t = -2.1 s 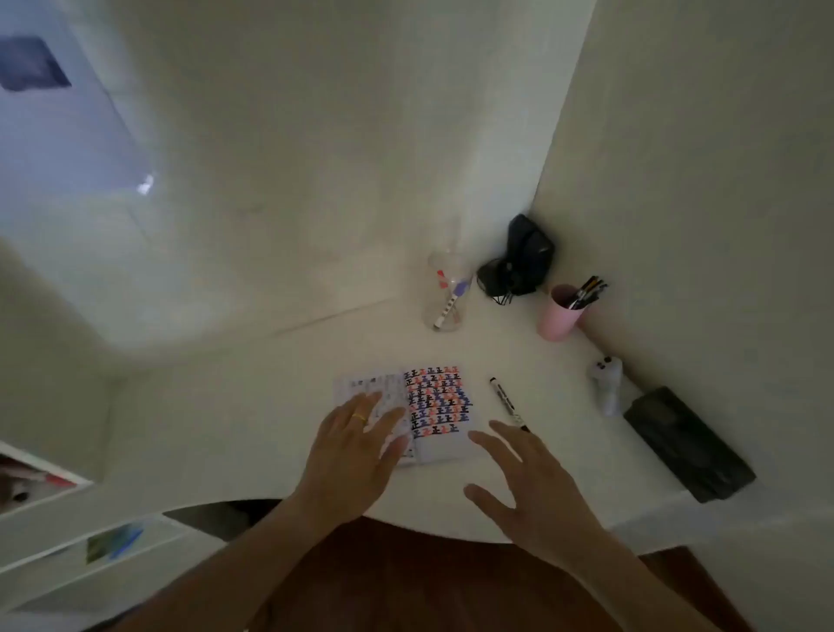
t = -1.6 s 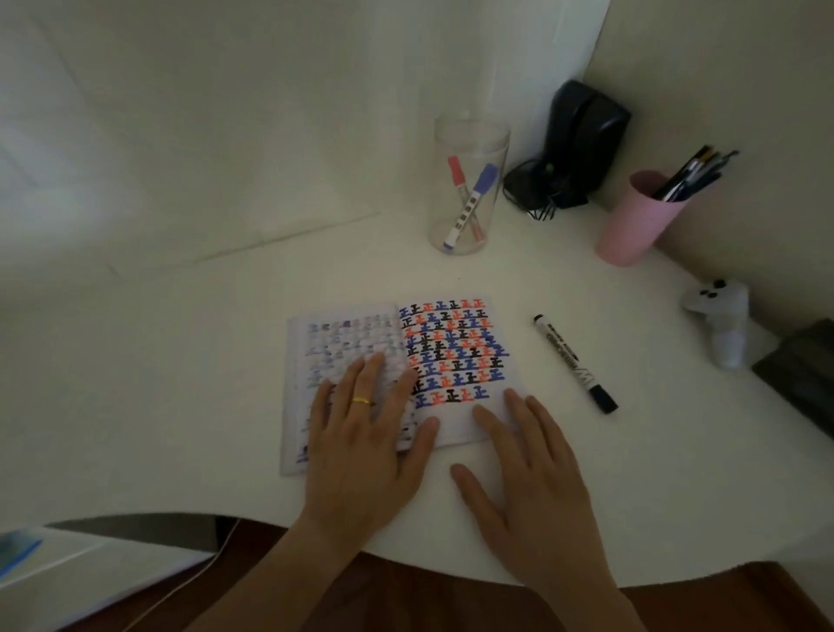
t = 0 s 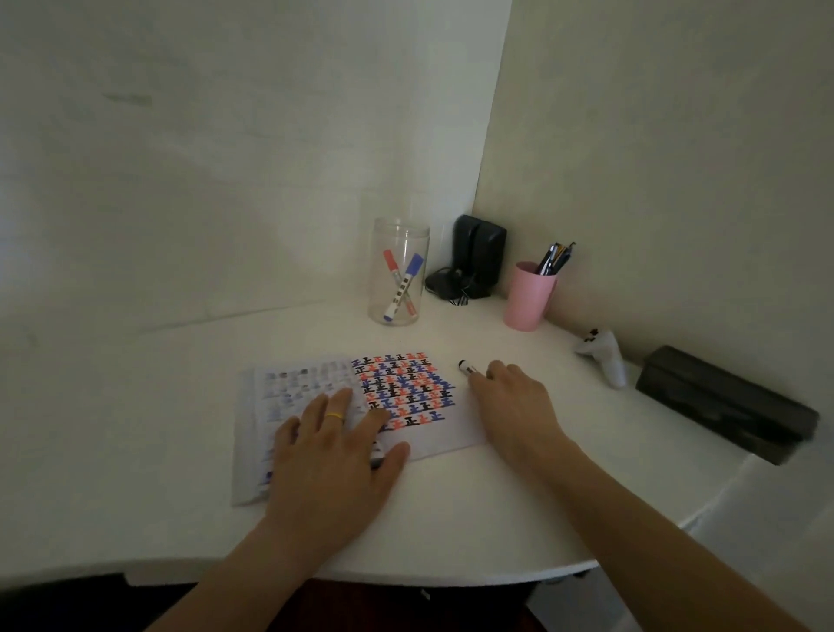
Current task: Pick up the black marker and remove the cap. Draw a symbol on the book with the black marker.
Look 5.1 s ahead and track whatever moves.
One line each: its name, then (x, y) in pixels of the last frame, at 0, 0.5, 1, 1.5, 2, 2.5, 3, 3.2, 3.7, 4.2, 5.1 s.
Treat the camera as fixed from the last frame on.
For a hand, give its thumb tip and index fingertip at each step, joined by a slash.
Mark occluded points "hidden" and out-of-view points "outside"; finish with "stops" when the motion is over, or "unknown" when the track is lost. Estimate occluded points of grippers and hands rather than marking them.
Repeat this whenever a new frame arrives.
black whiteboard marker: (472, 373) (439, 322) (435, 332) (443, 329) (443, 324) (458, 332) (493, 356) (497, 367) (494, 372) stops
black marker cap: hidden (411, 350) (394, 345) (398, 345) (397, 356) (396, 367) (396, 378) (398, 387) stops
left hand: (402, 447)/(379, 419) (396, 354)/(373, 359) (409, 350)/(405, 337) (415, 344)/(405, 352) (421, 339)/(405, 372) (371, 331)/(366, 360) (405, 384)/(406, 374) (405, 395)/(410, 379) stops
right hand: (491, 394)/(477, 375) (436, 327)/(434, 304) (429, 335)/(420, 332) (427, 325)/(414, 339) (432, 316)/(423, 337) (444, 327)/(431, 339) (459, 374)/(458, 375) (458, 387)/(457, 385) (456, 394)/(456, 396) stops

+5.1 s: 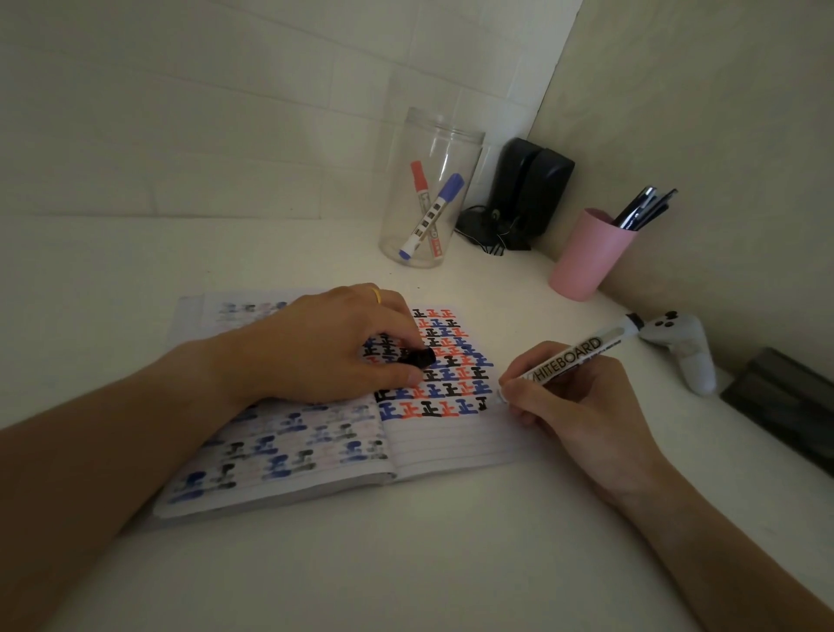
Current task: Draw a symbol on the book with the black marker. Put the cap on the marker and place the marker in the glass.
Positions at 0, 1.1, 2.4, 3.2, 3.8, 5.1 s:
black whiteboard marker: (568, 358) (504, 311) (468, 297) (447, 309) (471, 354) (495, 67)
black marker cap: (418, 357) (412, 332) (401, 263) (415, 265) (461, 334) (542, 34)
left hand: (428, 372)/(433, 347) (432, 348)/(434, 338) (385, 271)/(399, 250) (395, 272)/(403, 257) (410, 290)/(426, 283) (371, 250)/(368, 236)
right hand: (504, 387)/(504, 392) (491, 284)/(495, 256) (491, 286)/(471, 277) (460, 314)/(443, 287) (419, 330)/(496, 376) (522, 52)/(533, 39)

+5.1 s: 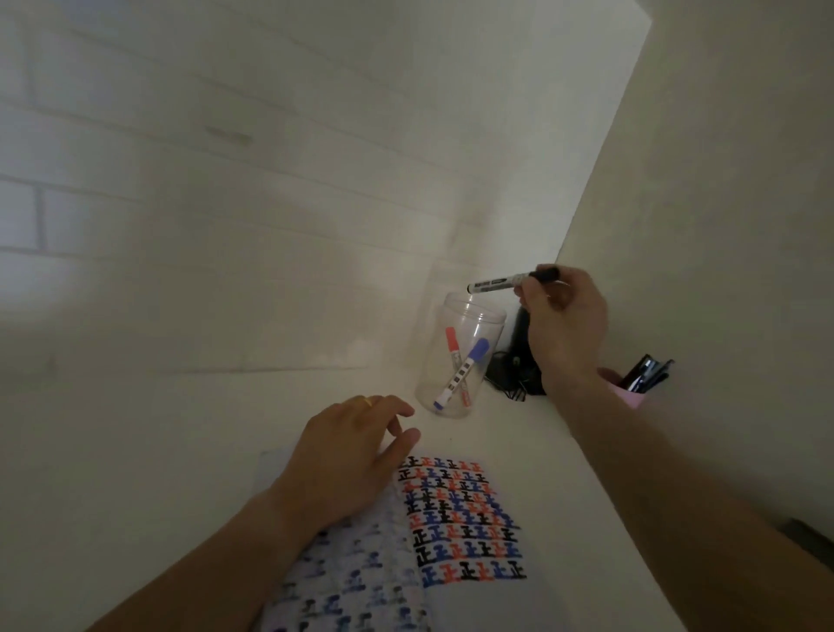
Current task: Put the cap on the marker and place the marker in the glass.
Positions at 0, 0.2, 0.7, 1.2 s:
black whiteboard marker: (512, 280) (478, 301) (450, 372) (450, 372)
black marker cap: (545, 274) (497, 281) (501, 316) (507, 363)
left hand: (420, 425)/(416, 409) (420, 428)/(415, 411) (413, 428)/(409, 415) (397, 574)/(376, 542)
right hand: (531, 282)/(539, 272) (489, 287)/(497, 283) (478, 347)/(490, 329) (519, 583)/(517, 551)

